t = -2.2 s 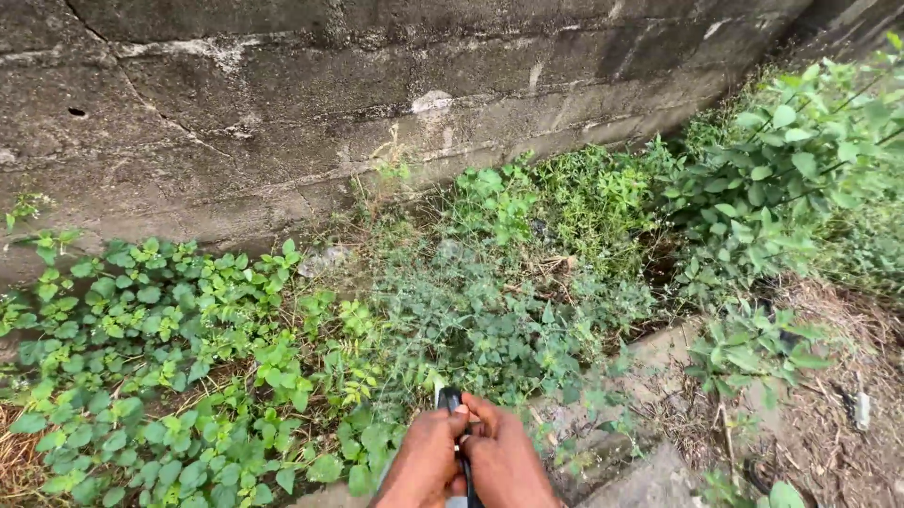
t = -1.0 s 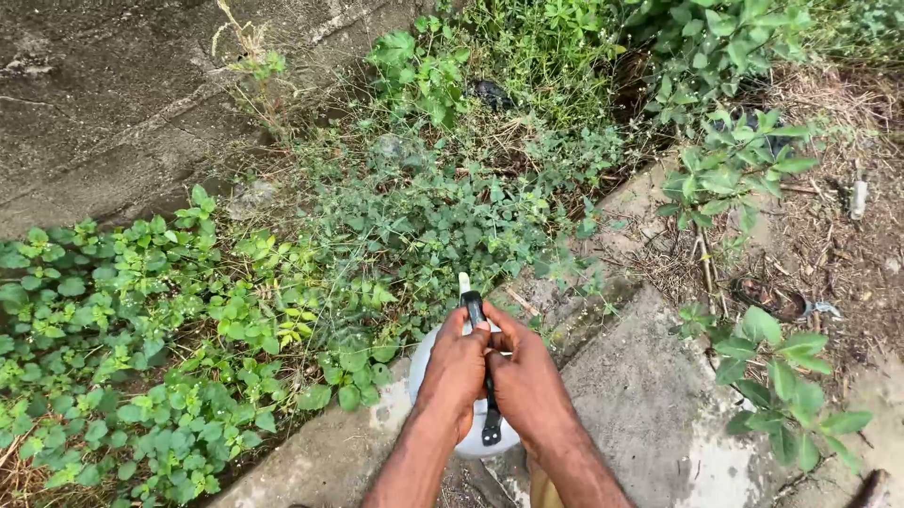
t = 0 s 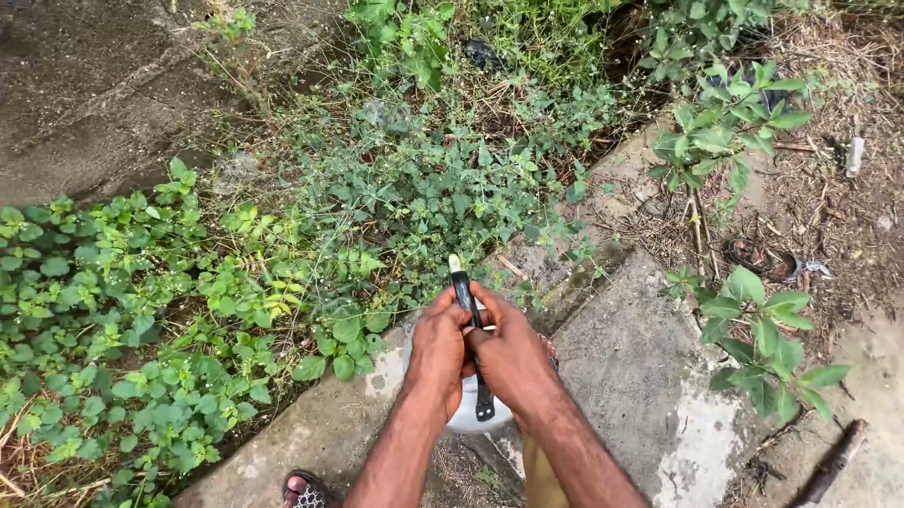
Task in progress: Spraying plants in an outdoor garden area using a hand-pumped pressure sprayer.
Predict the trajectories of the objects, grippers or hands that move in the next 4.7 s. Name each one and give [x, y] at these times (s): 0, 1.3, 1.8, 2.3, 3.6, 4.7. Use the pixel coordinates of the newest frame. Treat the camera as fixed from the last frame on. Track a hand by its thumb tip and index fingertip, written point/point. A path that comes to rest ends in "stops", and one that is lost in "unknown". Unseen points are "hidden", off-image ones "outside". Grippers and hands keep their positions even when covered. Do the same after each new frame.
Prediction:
silver metal kettle with black handle: [468, 367] [413, 371] [390, 357] [291, 380] outside [396, 382]
left hand: [465, 314]/[479, 294] [352, 347]/[373, 347] unknown
right hand: [470, 334]/[472, 284] [415, 318]/[388, 298] [374, 329]/[370, 319] [283, 326]/[262, 321] outside/[95, 479] [348, 337]/[334, 296]

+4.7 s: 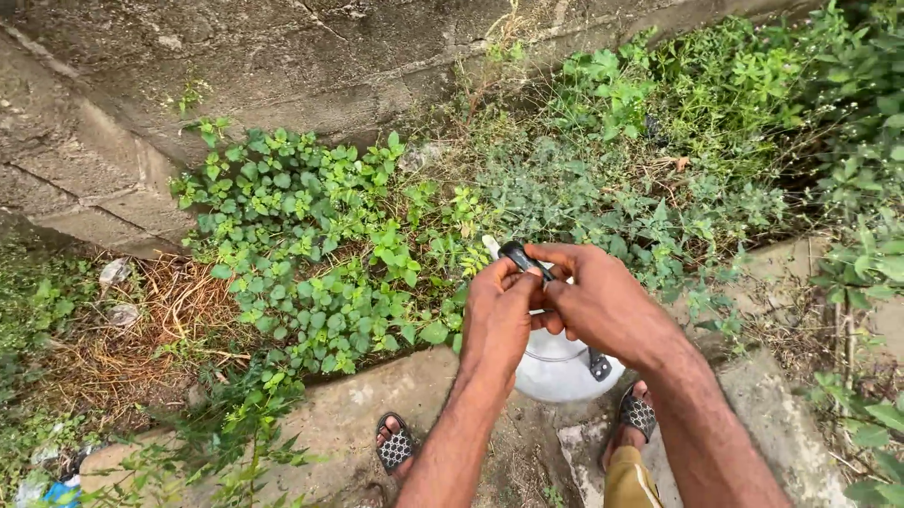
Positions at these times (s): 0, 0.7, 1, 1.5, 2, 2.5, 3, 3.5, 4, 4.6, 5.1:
silver metal kettle with black handle: [559, 339] [577, 344] [570, 326] [594, 355] [603, 358] [617, 348] [613, 333] [603, 360] [576, 371] [553, 375] [561, 349]
left hand: [534, 270]/[549, 270] [567, 265]/[580, 267] [585, 268]/[594, 260] [608, 280]/[617, 279] [636, 296]/[641, 292] [641, 297]/[651, 291] [636, 280]/[644, 273] [615, 295]/[625, 286] [582, 309]/[591, 293] [548, 310]/[556, 298] [547, 279]/[559, 266]
right hand: [543, 283]/[529, 247] [578, 279]/[556, 246] [593, 285]/[580, 245] [617, 297]/[606, 257] [641, 310]/[636, 268] [645, 310]/[642, 268] [638, 292]/[633, 255] [623, 311]/[615, 268] [591, 323]/[584, 283] [559, 322]/[551, 283] [557, 291]/[547, 252]

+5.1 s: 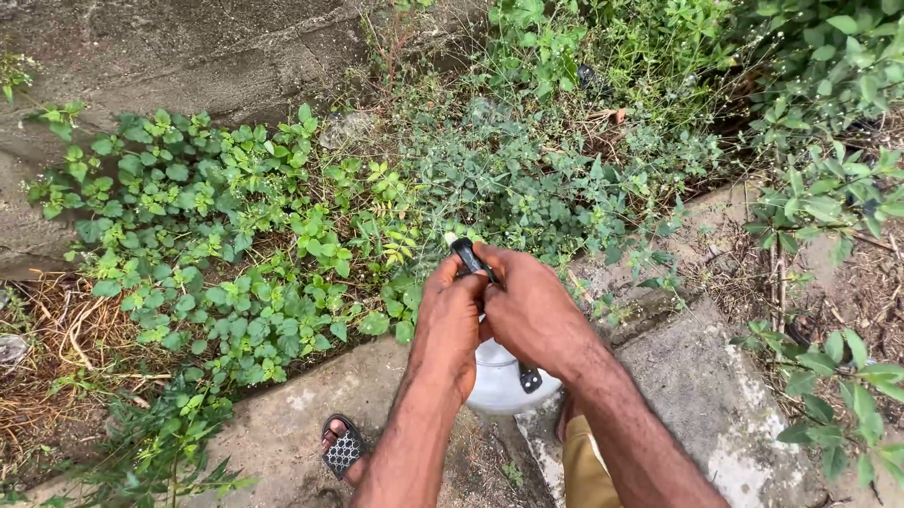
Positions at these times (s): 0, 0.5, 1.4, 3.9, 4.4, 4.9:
silver metal kettle with black handle: [504, 350] [502, 376] [495, 370] hidden [514, 438] [542, 377]
left hand: [482, 274]/[494, 257] [489, 295]/[500, 283] [494, 304]/[501, 295] unknown
right hand: [493, 287]/[480, 243] [497, 307]/[488, 268] [497, 320]/[488, 276] unknown

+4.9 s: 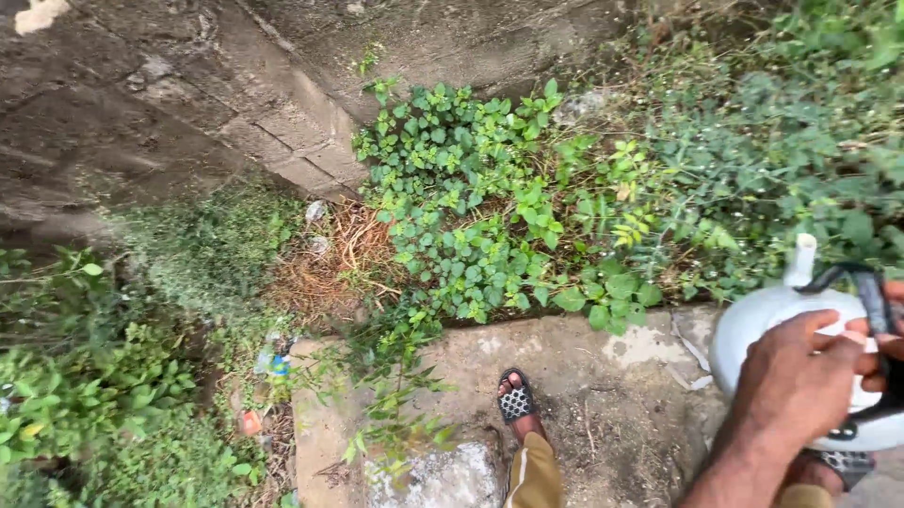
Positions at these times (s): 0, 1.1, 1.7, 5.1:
silver metal kettle with black handle: [812, 364] [890, 275] [877, 309] [545, 296]
left hand: [756, 335]/[747, 321] outside outside [486, 421]/[485, 403]
right hand: [857, 342]/[835, 297] outside outside [543, 298]/[522, 267]

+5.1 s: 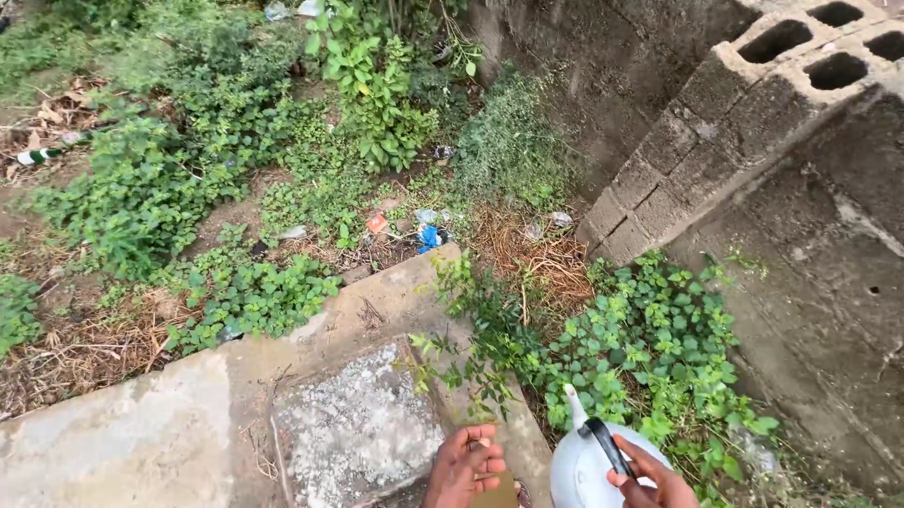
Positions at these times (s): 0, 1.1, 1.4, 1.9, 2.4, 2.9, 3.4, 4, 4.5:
silver metal kettle with black handle: [607, 473] [472, 427] [473, 442] [466, 455] [481, 440] [484, 431] [489, 435] [484, 412] [488, 420]
left hand: [486, 444]/[490, 432] [492, 389]/[491, 380] [487, 394]/[490, 386] [489, 400]/[488, 389] [504, 382]/[502, 376] [501, 380]/[499, 372] [493, 371]/[492, 369] [486, 353]/[484, 347] [506, 361]/[503, 353]
right hand: [610, 475]/[621, 442] [493, 399]/[501, 377] [488, 403]/[500, 382] [488, 408]/[496, 393] [502, 393]/[506, 378] [499, 384]/[507, 371] [494, 372]/[500, 362] [489, 357]/[496, 346] [505, 362]/[506, 351]

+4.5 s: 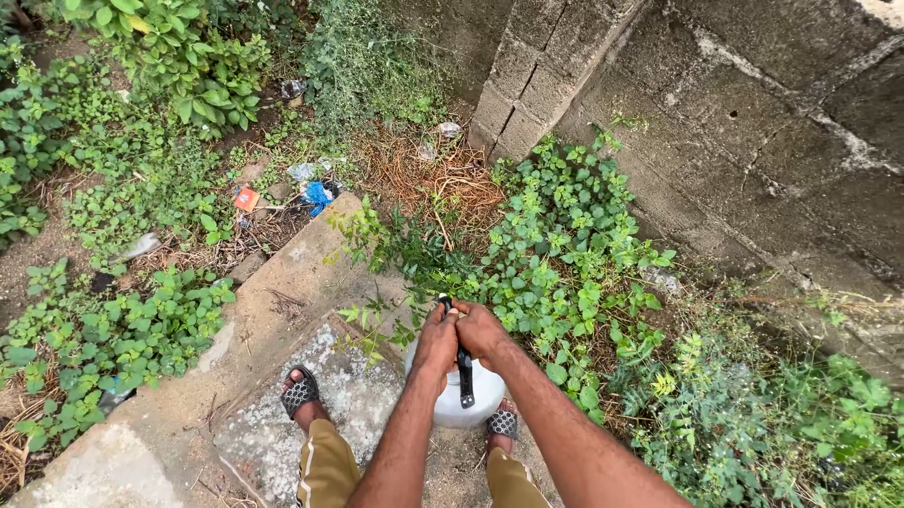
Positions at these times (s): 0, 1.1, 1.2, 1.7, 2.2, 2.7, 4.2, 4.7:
silver metal kettle with black handle: [458, 378] [456, 373] [458, 371] [455, 393] [455, 425] [455, 419] [468, 366] [467, 375]
left hand: [454, 314]/[445, 306] [457, 305]/[446, 297] [456, 303]/[446, 294] [457, 342]/[446, 327] [455, 361]/[447, 349] [458, 360]/[447, 346] [464, 295]/[453, 287] [467, 298]/[457, 291]
right hand: [452, 315]/[447, 302] [457, 314]/[454, 295] [456, 309]/[451, 293] [458, 345]/[455, 324] [455, 365]/[450, 347] [459, 365]/[457, 344] [460, 299]/[458, 283] [465, 302]/[455, 296]

